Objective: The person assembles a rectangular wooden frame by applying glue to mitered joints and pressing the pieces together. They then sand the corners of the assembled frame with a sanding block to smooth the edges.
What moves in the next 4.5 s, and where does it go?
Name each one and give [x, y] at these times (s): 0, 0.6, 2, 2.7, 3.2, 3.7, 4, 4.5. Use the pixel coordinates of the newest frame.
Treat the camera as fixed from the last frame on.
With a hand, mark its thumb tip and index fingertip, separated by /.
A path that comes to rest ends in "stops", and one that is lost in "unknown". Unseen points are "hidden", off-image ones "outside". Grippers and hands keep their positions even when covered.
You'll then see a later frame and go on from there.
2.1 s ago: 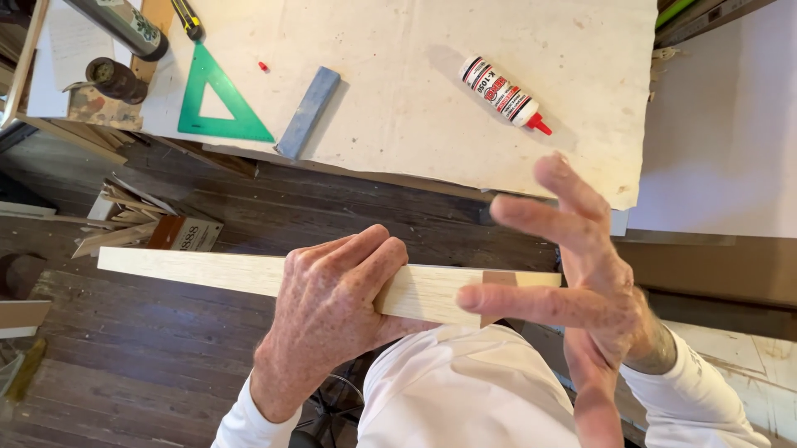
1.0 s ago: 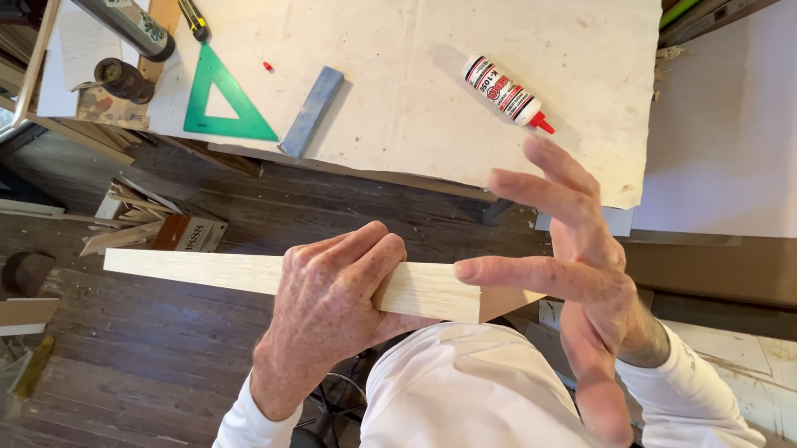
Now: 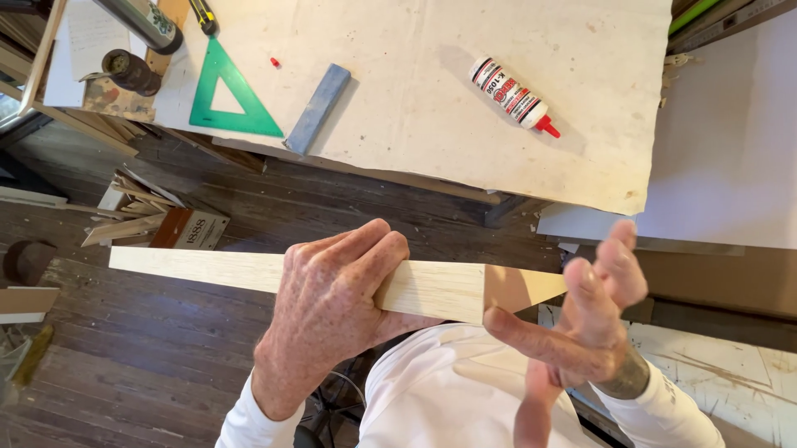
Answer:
rectangular wooden frame: [405, 287] [403, 291] [411, 286] [423, 262] [429, 250] [415, 318] [402, 316] [440, 287]
right hand: outside/[481, 320] [612, 430]/[466, 276] [583, 447]/[571, 303] [734, 276]/[724, 223] [659, 227]/[740, 163] [531, 309]/[697, 177] [411, 329]/[489, 230] [428, 294]/[496, 209]

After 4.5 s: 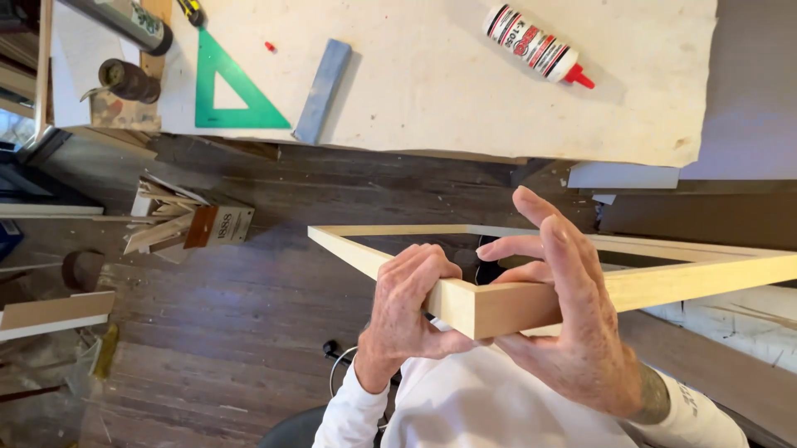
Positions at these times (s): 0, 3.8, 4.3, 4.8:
rectangular wooden frame: [486, 305] [271, 252] [291, 326] [180, 268]
right hand: [473, 310]/[551, 227] [519, 255]/[503, 220] [390, 325]/[382, 290] [292, 331]/[266, 234]

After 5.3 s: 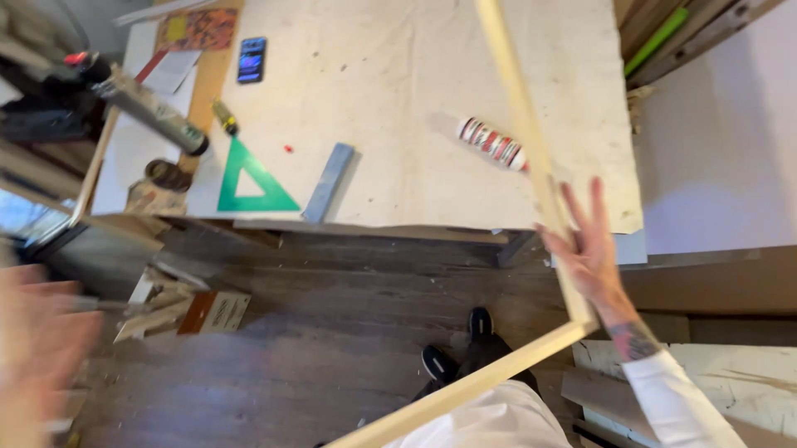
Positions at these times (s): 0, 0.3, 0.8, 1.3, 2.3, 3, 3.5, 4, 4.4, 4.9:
rectangular wooden frame: [461, 388] [447, 318] [486, 249] [483, 230] [480, 201] stops
white glue bottle with red nozzle: [494, 143] [494, 143] [494, 143] [494, 143] [481, 147] [253, 218] [238, 183] [240, 162] [282, 122] [274, 100]
small red glue cap: [289, 148] [289, 148] [289, 148] [289, 148] [289, 148] [291, 151] [255, 138] [257, 122] [336, 124] [320, 124]
right hand: [545, 239]/[599, 181] [612, 225]/[671, 179] [617, 167]/[657, 125] [602, 147]/[631, 107] [568, 142]/[567, 136] [281, 152]/[283, 143] [244, 128]/[244, 126] [243, 112]/[242, 107] [307, 99]/[316, 83] [318, 88]/[308, 79]

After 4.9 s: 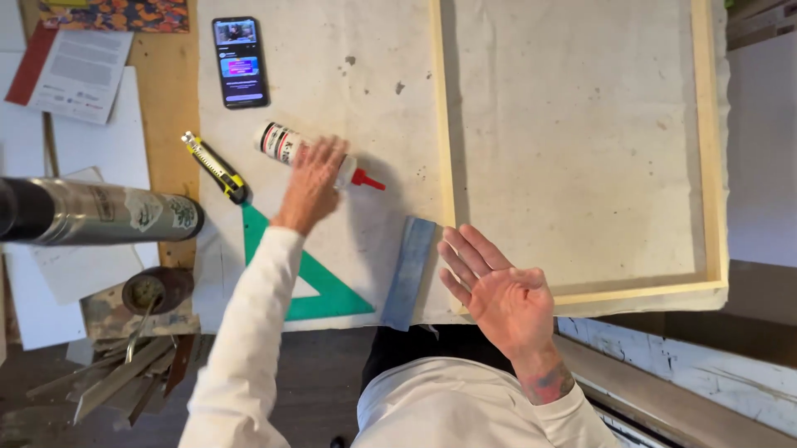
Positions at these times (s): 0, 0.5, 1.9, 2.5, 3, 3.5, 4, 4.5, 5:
white glue bottle with red nozzle: [309, 154] [322, 163] stops
left hand: [334, 191]/[349, 150] [449, 352]/[457, 350] outside outside outside outside outside [439, 361]/[413, 344] [435, 295]/[407, 276]
right hand: [516, 273]/[467, 226] [524, 353]/[441, 307] outside outside outside outside outside outside [666, 377]/[646, 415]

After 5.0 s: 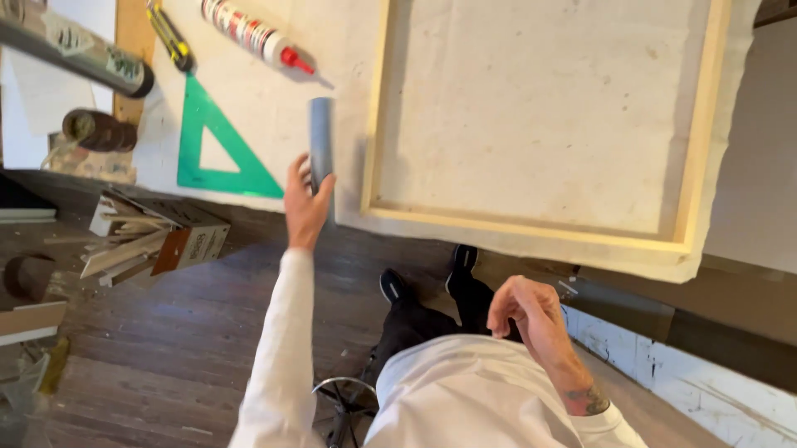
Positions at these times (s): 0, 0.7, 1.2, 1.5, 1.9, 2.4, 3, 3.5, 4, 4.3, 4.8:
blue sanding block: [321, 149] [540, 245] [573, 295] [630, 313] [792, 324] [684, 230] [678, 236] [661, 243] [646, 237] [641, 239] [686, 232]
left hand: [333, 180]/[310, 156] [511, 262]/[514, 232] [573, 334]/[573, 314] [616, 336]/[622, 318] [605, 255]/[628, 233] [600, 252]/[591, 201] [607, 254]/[593, 197] stops
right hand: [514, 277]/[487, 316] [539, 253]/[541, 242] [577, 290]/[567, 284] [635, 331]/[638, 292] [769, 334]/outside [669, 261]/[688, 237] [663, 266]/[676, 242] [657, 272]/[668, 249] [647, 268]/[658, 243] [647, 269]/[658, 245] [668, 263]/[684, 240]

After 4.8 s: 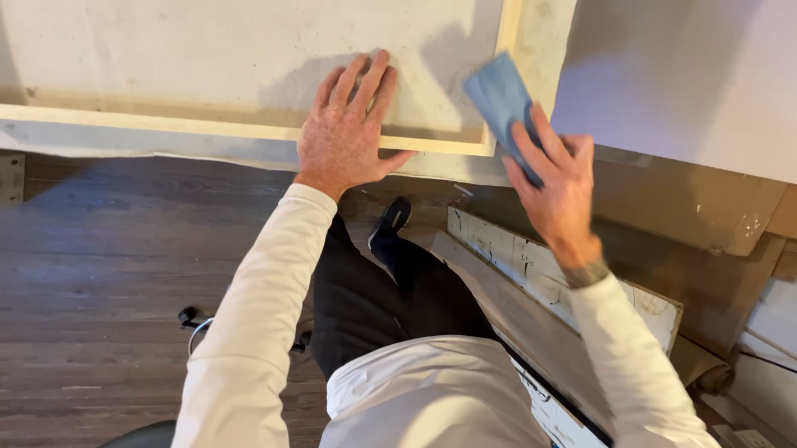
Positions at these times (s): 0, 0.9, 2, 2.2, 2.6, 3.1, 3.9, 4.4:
blue sanding block: [511, 115] [495, 138] [461, 110] [497, 138] [479, 106] [496, 142] [465, 116] [514, 124]
right hand: [495, 162]/[508, 127] [487, 178]/[495, 143] [470, 158]/[480, 127] [500, 180]/[508, 146] [480, 154]/[490, 125] [489, 178]/[498, 147] [475, 160]/[486, 131] [500, 170]/[509, 134]

